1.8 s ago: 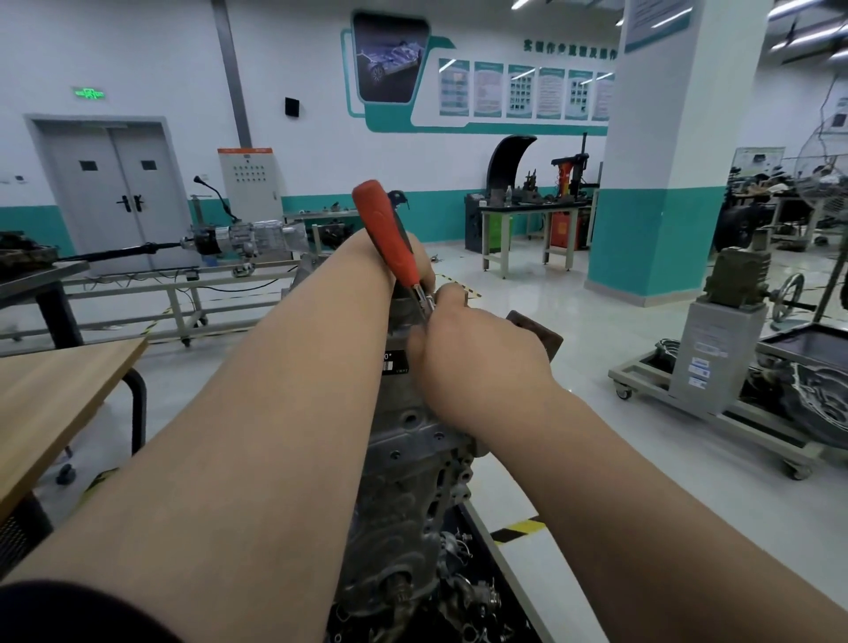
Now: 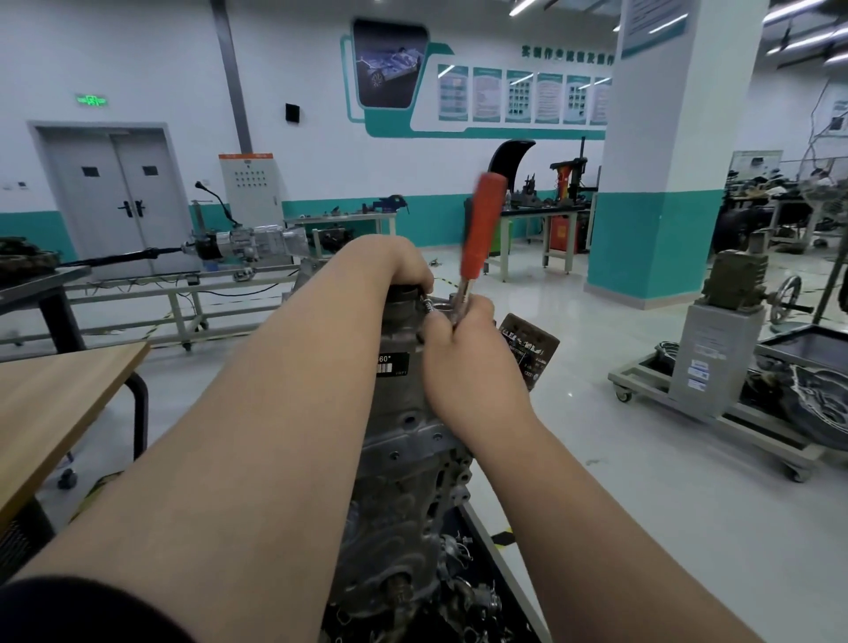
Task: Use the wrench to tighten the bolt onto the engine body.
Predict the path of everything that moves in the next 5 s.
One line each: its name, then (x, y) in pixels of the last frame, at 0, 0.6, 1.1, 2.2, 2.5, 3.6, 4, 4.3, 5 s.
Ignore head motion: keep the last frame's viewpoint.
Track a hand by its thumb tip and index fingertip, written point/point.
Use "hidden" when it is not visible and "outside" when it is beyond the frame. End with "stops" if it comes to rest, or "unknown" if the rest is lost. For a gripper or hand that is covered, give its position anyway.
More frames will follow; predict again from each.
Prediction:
red-handled ratchet wrench with extension: (461, 300) (459, 342) (493, 311) (427, 299) (471, 305) (583, 532) (574, 587) (575, 589) (569, 629)
left hand: (430, 295)/(412, 297) (428, 290)/(409, 291) (427, 294)/(410, 296) (427, 282)/(418, 283) (431, 289)/(417, 282) (304, 448)/(305, 431) (408, 566)/(413, 545) (431, 549)/(440, 538) (440, 551)/(450, 554)
right hand: (439, 303)/(448, 309) (465, 312)/(432, 322) (453, 307)/(440, 324) (428, 305)/(451, 331) (444, 308)/(450, 341) (507, 544)/(478, 547) (531, 618)/(505, 632) (534, 613)/(511, 627) (529, 627)/(505, 625)

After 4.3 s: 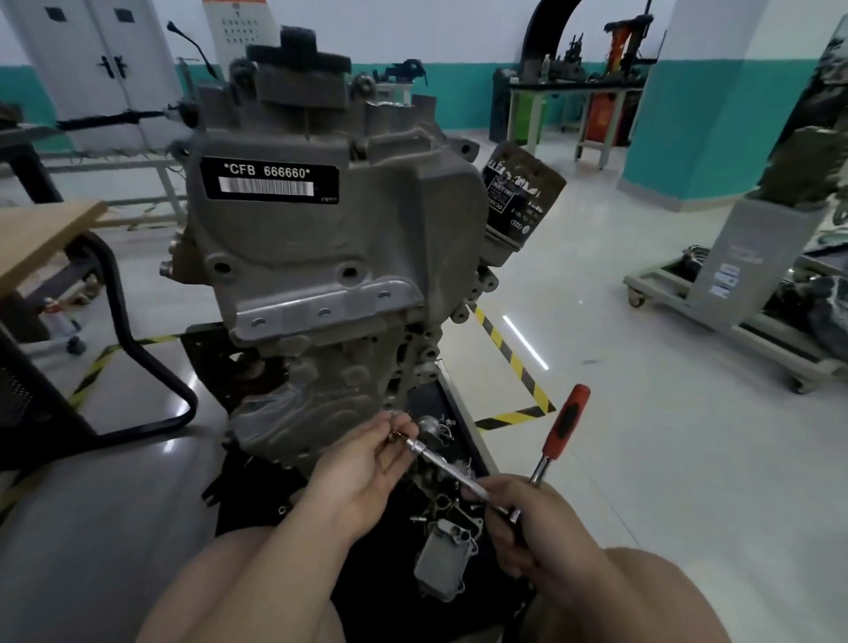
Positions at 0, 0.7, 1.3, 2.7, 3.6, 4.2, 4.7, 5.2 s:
red-handled ratchet wrench with extension: (538, 475) (524, 512) (521, 485) (487, 467) (455, 458) (512, 455) (519, 453) (517, 444)
left hand: (386, 424)/(396, 415) (397, 428)/(407, 431) (438, 386)/(460, 396) (459, 412)/(474, 437) (459, 418)/(467, 444) (461, 415)/(473, 441) (424, 382)/(444, 394) (438, 380)/(448, 384)
right hand: (488, 494)/(461, 505) (480, 506)/(453, 503) (473, 481)/(451, 470) (469, 433)/(461, 436) (452, 455)/(457, 456) (468, 436)/(451, 446) (472, 442)/(447, 452) (475, 441)/(450, 458)

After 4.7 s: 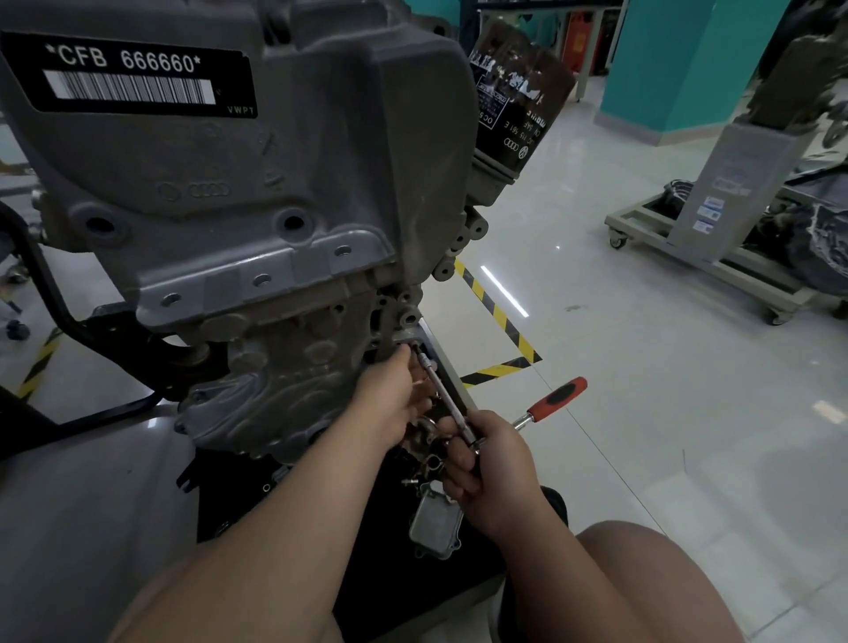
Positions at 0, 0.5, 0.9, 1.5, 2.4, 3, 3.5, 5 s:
red-handled ratchet wrench with extension: (518, 424) (516, 413) (521, 422) (562, 423) (550, 455) (539, 456) (564, 415) (497, 432)
left hand: (405, 350)/(429, 362) (421, 345)/(433, 350) (420, 343)/(433, 355) (390, 348)/(397, 355) (413, 312)/(440, 320) (415, 304)/(441, 302) (410, 293)/(430, 302) (424, 327)/(455, 339)
right hand: (464, 414)/(437, 430) (467, 413)/(441, 436) (477, 419)/(455, 449) (507, 422)/(481, 451) (524, 416)/(494, 436) (513, 417)/(481, 437) (502, 402)/(473, 408) (460, 404)/(438, 392)

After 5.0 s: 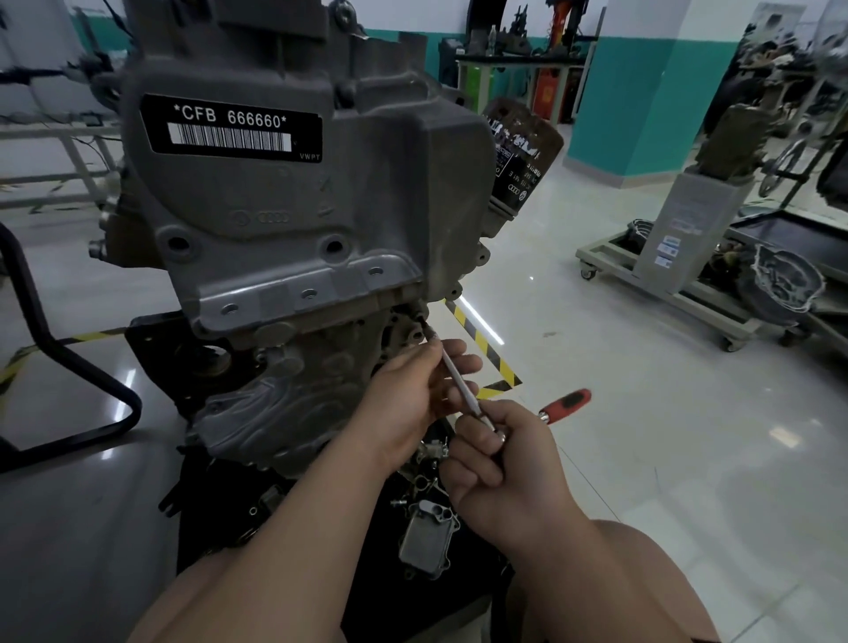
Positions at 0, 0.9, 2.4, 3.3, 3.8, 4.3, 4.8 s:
red-handled ratchet wrench with extension: (501, 432) (500, 410) (516, 424) (486, 441) (470, 426) (491, 432) (483, 443)
left hand: (432, 341)/(461, 353) (434, 338)/(461, 354) (413, 307)/(434, 323) (418, 307)/(432, 329) stops
right hand: (469, 407)/(452, 395) (467, 390)/(460, 417) (467, 401)/(446, 429) (463, 403)/(451, 401) (441, 411)/(456, 442) (471, 395)/(457, 400) (465, 398)/(451, 394)

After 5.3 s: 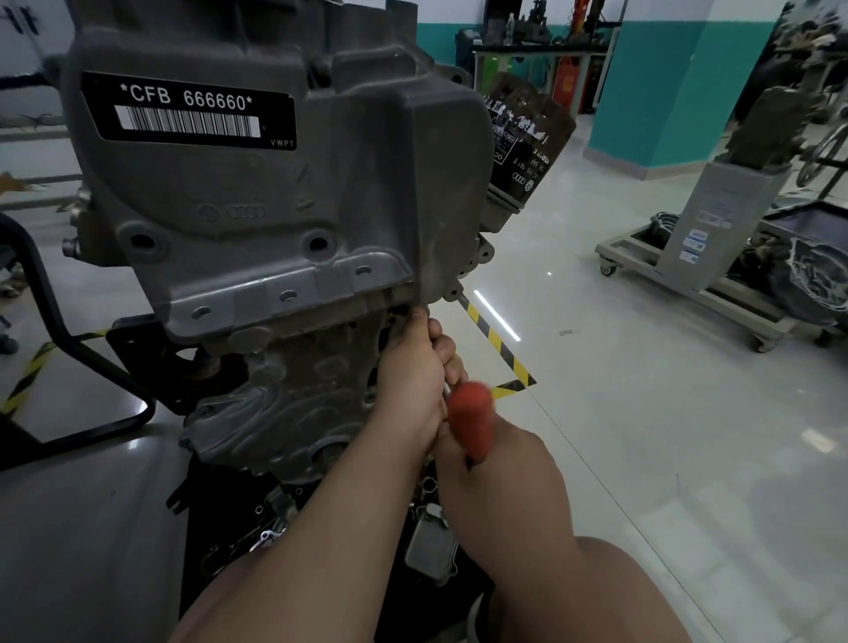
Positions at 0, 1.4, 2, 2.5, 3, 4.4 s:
red-handled ratchet wrench with extension: (472, 444) (456, 433) (451, 471) (495, 451) (480, 449) (535, 431)
left hand: (420, 305)/(437, 333) (421, 306)/(439, 334) (418, 314)/(449, 336) (425, 323)/(450, 353) (425, 326)/(453, 358) (441, 348)/(464, 379)
right hand: (446, 431)/(459, 468) (427, 415)/(465, 451) (430, 411)/(397, 443) (471, 402)/(453, 420) (446, 432)/(449, 458) (473, 396)/(456, 439)

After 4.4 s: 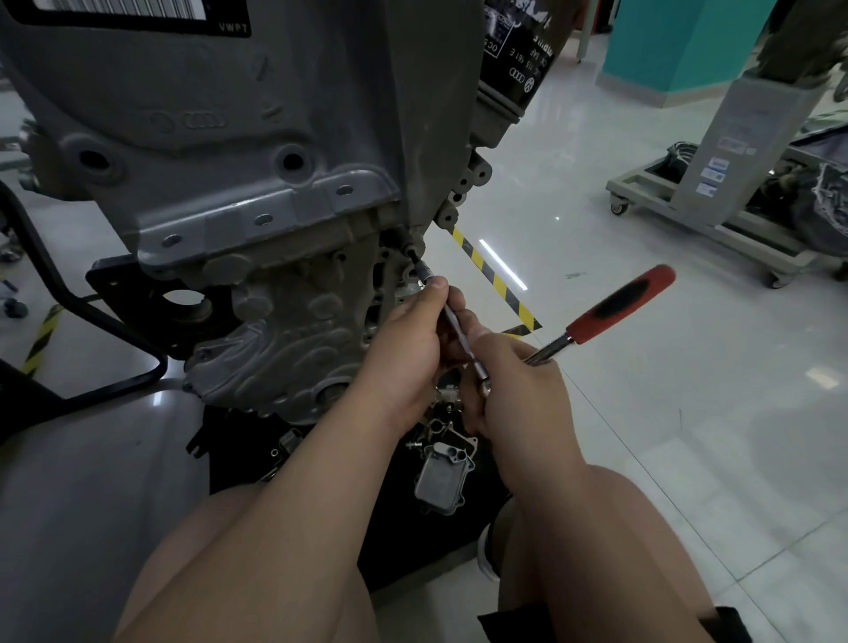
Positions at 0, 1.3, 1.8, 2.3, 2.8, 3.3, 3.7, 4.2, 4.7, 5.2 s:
red-handled ratchet wrench with extension: (535, 358) (506, 382) (521, 361) (509, 373) (515, 374) (535, 359) (526, 358) (509, 381) (485, 392) (517, 370)
left hand: (438, 279)/(461, 309) (442, 291)/(475, 314) (444, 289)/(476, 318) (437, 287)/(474, 301) (446, 290)/(491, 306) (445, 293)/(482, 315) (445, 291)/(486, 312) (450, 298)/(487, 306) (442, 298)/(476, 321) (444, 292)/(478, 316)
right hand: (471, 325)/(454, 368) (510, 339)/(473, 352) (483, 336)/(486, 349) (526, 315)/(456, 340) (519, 322)/(512, 393) (477, 335)/(512, 406) (476, 344)/(500, 393) (510, 335)/(498, 395) (497, 343)/(468, 410) (478, 355)/(490, 411)

